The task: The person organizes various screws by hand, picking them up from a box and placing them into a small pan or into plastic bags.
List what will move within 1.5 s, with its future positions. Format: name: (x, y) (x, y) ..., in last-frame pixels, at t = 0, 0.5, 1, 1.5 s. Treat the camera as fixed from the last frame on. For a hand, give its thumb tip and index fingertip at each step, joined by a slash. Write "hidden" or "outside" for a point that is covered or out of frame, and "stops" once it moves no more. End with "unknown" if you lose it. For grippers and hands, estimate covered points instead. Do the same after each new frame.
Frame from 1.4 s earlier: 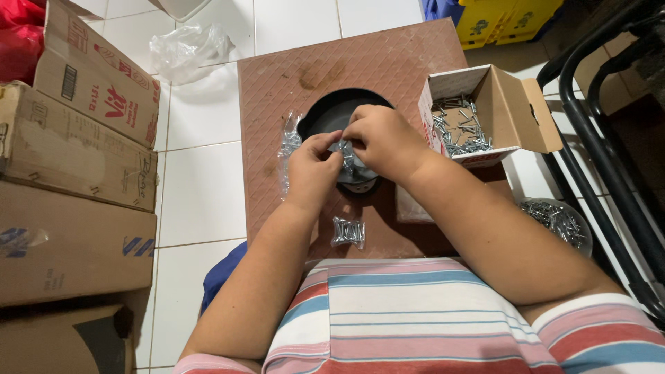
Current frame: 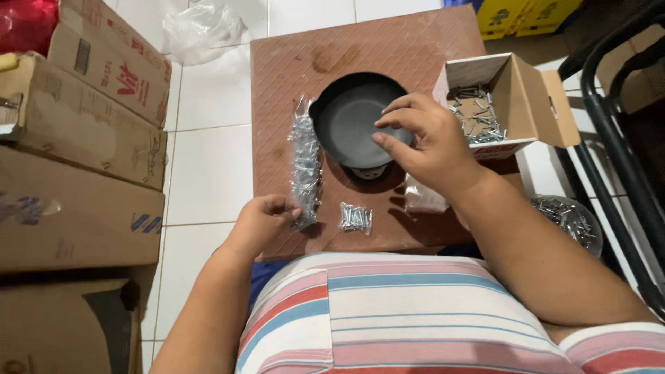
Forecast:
small clear plastic bag of screws: (303, 213) (303, 222) (305, 221) (306, 226)
left hand: (300, 213)/(300, 210) (305, 235)/(290, 209) (307, 225)/(289, 203) (244, 257)/(240, 250)
right hand: (376, 137)/(379, 128) (385, 139)/(386, 132) (411, 131)/(411, 120) (466, 145)/(458, 102)

